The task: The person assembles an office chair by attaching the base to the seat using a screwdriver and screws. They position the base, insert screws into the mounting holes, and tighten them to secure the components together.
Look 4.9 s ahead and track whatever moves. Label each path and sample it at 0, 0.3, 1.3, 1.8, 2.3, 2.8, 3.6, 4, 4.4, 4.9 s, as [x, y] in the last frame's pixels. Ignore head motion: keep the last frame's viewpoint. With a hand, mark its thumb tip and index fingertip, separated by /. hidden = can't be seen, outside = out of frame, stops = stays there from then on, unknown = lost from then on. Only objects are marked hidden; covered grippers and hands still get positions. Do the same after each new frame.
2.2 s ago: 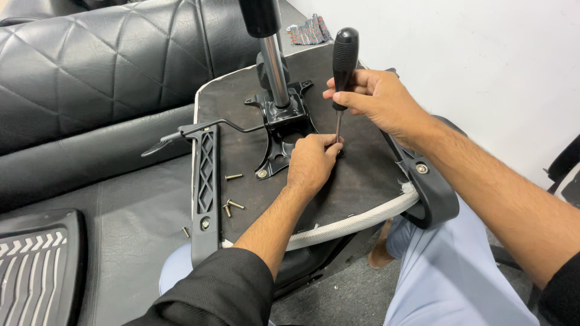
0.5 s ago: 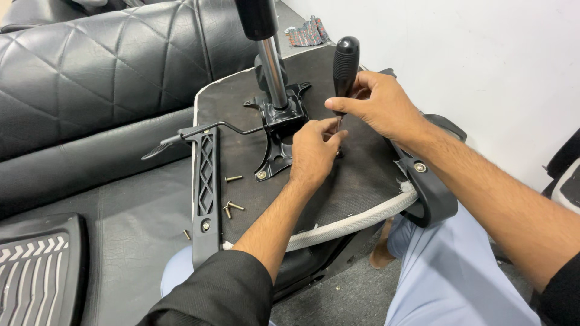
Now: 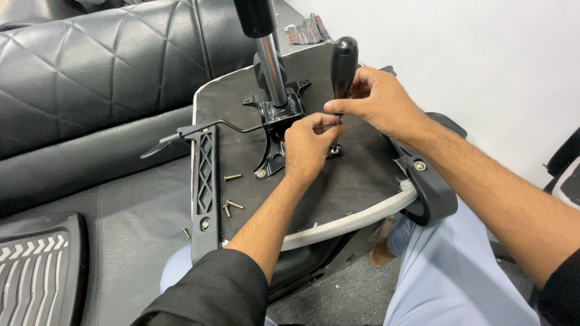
left hand: [342, 129]/[338, 123] [338, 126]/[333, 112] [342, 129]/[338, 122] [342, 126]/[335, 122] [343, 132]/[338, 128] [343, 141]/[337, 139] [340, 148]/[337, 143] stops
right hand: [335, 106]/[339, 97] [337, 101]/[335, 90] [331, 106]/[339, 99] [334, 105]/[334, 94] [333, 105]/[332, 97] [336, 109]/[328, 94] [335, 110]/[326, 89] [337, 114]/[327, 99] [336, 113]/[336, 97] [335, 113]/[326, 100]

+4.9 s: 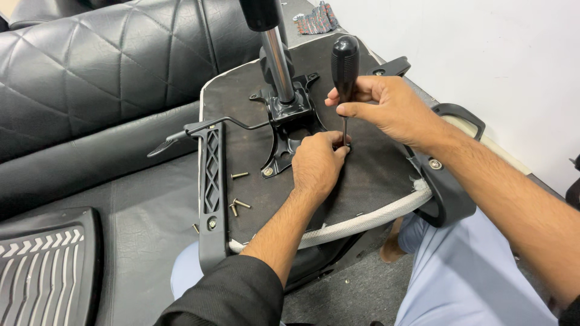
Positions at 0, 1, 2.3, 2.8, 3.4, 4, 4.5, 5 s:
black-handled screwdriver: [345, 91] [343, 92] [349, 94] [351, 94] [354, 97] [321, 145] [313, 176] [315, 176]
brass screw: [240, 175] [240, 175] [240, 175] [240, 175] [240, 175] hidden hidden [301, 150]
left hand: [349, 147]/[348, 142] [348, 150]/[347, 143] [350, 147]/[348, 146] [352, 146]/[349, 146] [350, 149]/[348, 142] [243, 170]/[236, 158] [247, 148]/[248, 147] [292, 146]/[291, 143]
right hand: [342, 111]/[333, 98] [341, 110]/[331, 93] [344, 119]/[342, 102] [345, 121]/[344, 103] [342, 115]/[344, 101] [324, 159]/[326, 155] [303, 189]/[302, 169] [307, 165]/[307, 146]

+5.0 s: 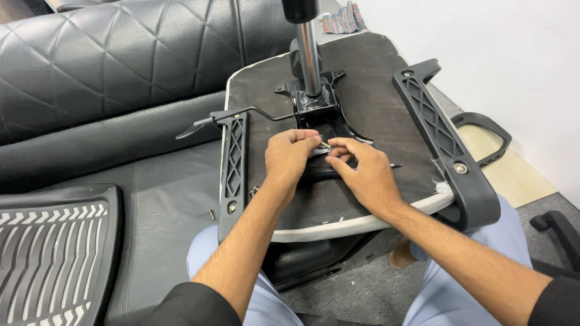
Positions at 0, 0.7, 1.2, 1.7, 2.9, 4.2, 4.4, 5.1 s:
black-handled screwdriver: [333, 171] [333, 171] [335, 166] [333, 166] [284, 216] [252, 214] [259, 215] [259, 215]
brass screw: [324, 145] [334, 144] [355, 98] [356, 99] [421, 159] [418, 152] [422, 154] [415, 157]
left hand: [316, 140]/[315, 137] [334, 154]/[329, 149] [347, 173]/[336, 163] [346, 176]/[335, 161] [306, 217]/[308, 242] [276, 189]/[281, 201] [276, 186]/[277, 202] [279, 187]/[278, 205]
right hand: [330, 160]/[331, 142] [340, 147]/[340, 138] [358, 102]/[359, 95] [361, 105]/[362, 100] [412, 161]/[411, 153] [403, 154]/[402, 149] [406, 156]/[405, 154] [403, 160]/[400, 157]

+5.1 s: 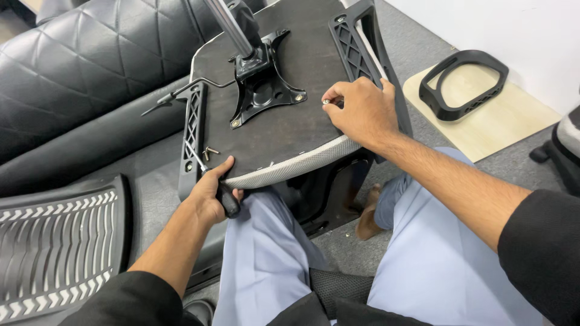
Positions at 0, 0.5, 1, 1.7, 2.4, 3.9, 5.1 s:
black-handled screwdriver: [216, 183] [214, 185] [210, 196] [216, 216] [258, 116] [263, 118] [264, 119]
brass screw: [325, 102] [329, 97] [324, 98] [323, 98] [285, 49] [271, 39] [272, 43]
left hand: [232, 156]/[236, 173] [231, 160]/[233, 175] [229, 171]/[232, 196] [236, 203]/[235, 215] [262, 122]/[254, 108] [266, 125]/[259, 110] [267, 127]/[259, 111]
right hand: [328, 108]/[328, 107] [327, 102]/[330, 98] [324, 103]/[327, 99] [323, 102]/[325, 97] [285, 47]/[288, 39] [273, 41]/[272, 36] [270, 39]/[272, 39]

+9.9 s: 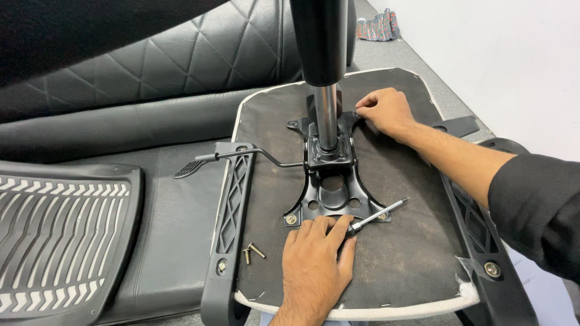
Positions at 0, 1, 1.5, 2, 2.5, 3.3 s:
black-handled screwdriver: [352, 229] [350, 227] [377, 171] [387, 44] [378, 49] [365, 55]
left hand: [353, 242]/[348, 218] [353, 235]/[339, 218] [355, 199]/[329, 145] [356, 227]/[342, 199] stops
right hand: [357, 111]/[359, 107] [362, 236]/[341, 210] [383, 182]/[376, 164] [381, 54]/[382, 43] [373, 61]/[374, 45] [355, 67]/[362, 57]

